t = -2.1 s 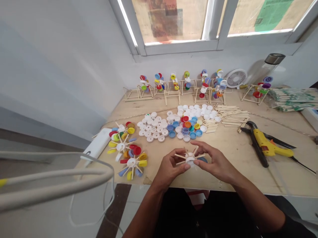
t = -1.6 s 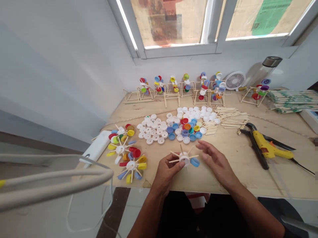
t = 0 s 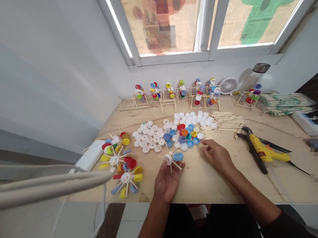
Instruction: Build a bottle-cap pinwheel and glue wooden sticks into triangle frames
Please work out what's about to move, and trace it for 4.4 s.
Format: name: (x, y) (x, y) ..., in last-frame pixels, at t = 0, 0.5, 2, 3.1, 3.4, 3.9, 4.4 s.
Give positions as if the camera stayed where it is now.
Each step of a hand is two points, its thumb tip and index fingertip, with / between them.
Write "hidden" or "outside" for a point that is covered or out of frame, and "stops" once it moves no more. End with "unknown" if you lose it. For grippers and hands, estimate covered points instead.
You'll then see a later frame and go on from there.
white pinwheel hub with wooden spokes: (168, 159) (169, 160) (177, 161) stops
yellow hot glue gun: (262, 149) (262, 149) (261, 149) (211, 176) (209, 174) stops
left hand: (166, 161)/(168, 158) (167, 161)/(169, 158) (178, 166)/(175, 158) (182, 167)/(176, 159) stops
right hand: (205, 149)/(201, 144) (198, 147)/(195, 144) (270, 156)/(265, 145) (207, 178)/(209, 179) (205, 177)/(208, 179) stops

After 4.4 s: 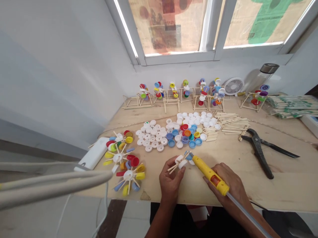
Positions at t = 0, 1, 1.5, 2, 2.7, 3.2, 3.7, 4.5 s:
yellow hot glue gun: (211, 176) (215, 178) (269, 159) (266, 154) (269, 156) stops
white bottle cap: (192, 161) (192, 161) (192, 161) (192, 161) (193, 159) (202, 154) (195, 158) (194, 160)
right hand: (208, 177)/(211, 182) (211, 179)/(213, 181) (272, 162)/(264, 154) (274, 162)/(265, 149) (197, 167)/(194, 157) (203, 159)/(198, 150) (197, 163)/(189, 153) (207, 159)/(199, 150)

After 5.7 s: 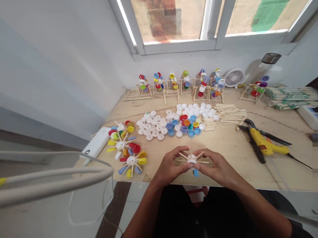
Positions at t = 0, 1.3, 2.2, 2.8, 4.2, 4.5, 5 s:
white pinwheel hub with wooden spokes: (192, 160) (176, 147) (172, 144) (173, 144) (184, 148) (182, 148) (181, 147)
white bottle cap: hidden (186, 151) (183, 147) (183, 147) (193, 156) (191, 154) (190, 153)
teal bottle cap: (191, 127) (191, 127) (191, 127) (196, 137) (196, 141) stops
left hand: (193, 165)/(190, 149) (175, 150)/(172, 144) (172, 145)/(172, 143) (173, 145)/(172, 143) (185, 152)/(184, 147) (182, 149)/(180, 144) (181, 149)/(180, 145)
right hand: (194, 166)/(193, 160) (194, 137)/(192, 136) (191, 130)/(191, 125) (196, 140)/(196, 135) (198, 149)/(194, 144) (214, 150)/(205, 155) (229, 158)/(220, 155)

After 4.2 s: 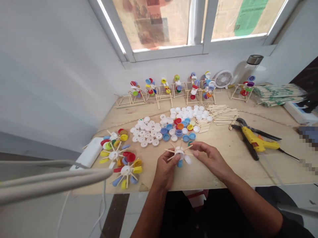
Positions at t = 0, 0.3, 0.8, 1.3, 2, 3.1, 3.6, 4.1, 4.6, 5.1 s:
white pinwheel hub with wooden spokes: (179, 153) (177, 152) (176, 151) (171, 153) (172, 152) (174, 153) (173, 153) (173, 153) (172, 153) (170, 153)
yellow hot glue gun: (254, 139) (254, 139) (254, 139) (253, 139) hidden (202, 163) (203, 162) (201, 162) (203, 162) (237, 153)
white bottle cap: (188, 159) (186, 158) (185, 157) (181, 157) (182, 153) stops
left hand: (180, 156)/(179, 151) (177, 154)/(175, 149) (175, 154)/(175, 149) (170, 154)/(171, 150) (175, 156)/(172, 150) (177, 158)/(171, 150) (177, 158)/(171, 150) (177, 158)/(171, 150) (176, 157)/(171, 150) (174, 157)/(169, 152)
right hand: (193, 152)/(189, 147) (208, 151)/(201, 158) (224, 158)/(215, 156) (267, 148)/(259, 137) unknown

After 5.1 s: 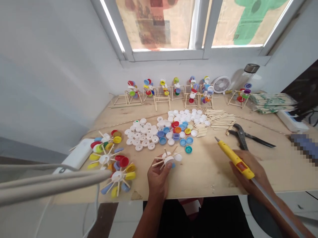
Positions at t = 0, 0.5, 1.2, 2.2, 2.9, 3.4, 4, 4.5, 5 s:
yellow hot glue gun: (236, 160) (250, 151) stops
teal bottle cap: (188, 149) (188, 149) (188, 149) (189, 149) (193, 150) (183, 151) (182, 155) (181, 153) (179, 154)
right hand: (233, 164)/(230, 156) (252, 154)/(248, 146) (251, 150)/(246, 143) (191, 152)/(193, 147) (193, 154)/(190, 146) (185, 156)/(179, 149) (185, 160)/(177, 152) (220, 178)/(218, 186) (237, 201)/(226, 202)

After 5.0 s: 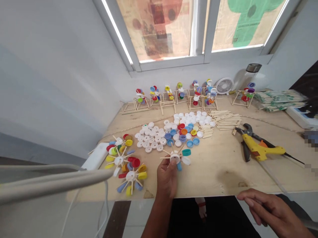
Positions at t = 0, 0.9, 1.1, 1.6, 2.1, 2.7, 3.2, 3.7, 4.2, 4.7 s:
white pinwheel hub with wooden spokes: (175, 157) (183, 162) (183, 162) (184, 162) (183, 162) (186, 164) (185, 164) (184, 169) (183, 173) (172, 162)
white bottle cap: (186, 161) (193, 167) (194, 166) (195, 167) (193, 167) (199, 172) (197, 173) (196, 181) (194, 189) (181, 170)
teal bottle cap: (186, 153) (196, 158) (197, 158) (198, 159) (195, 159) (198, 160) (197, 163) (196, 171) (196, 180) (183, 162)
left hand: (175, 159)/(174, 157) (185, 166)/(181, 158) (186, 167)/(183, 158) (187, 168)/(183, 160) (185, 167)/(182, 159) (183, 164)/(187, 160) (182, 163)/(188, 158) (180, 168)/(188, 162) (179, 174)/(185, 168) (169, 162)/(172, 158)
right hand: (246, 197)/(235, 199) (199, 164)/(196, 147) (198, 162)/(194, 146) (197, 163)/(195, 146) (207, 163)/(203, 148) (214, 154)/(198, 150) (207, 159)/(194, 148) (208, 160)/(193, 149) (211, 157)/(194, 150) (236, 145)/(234, 143)

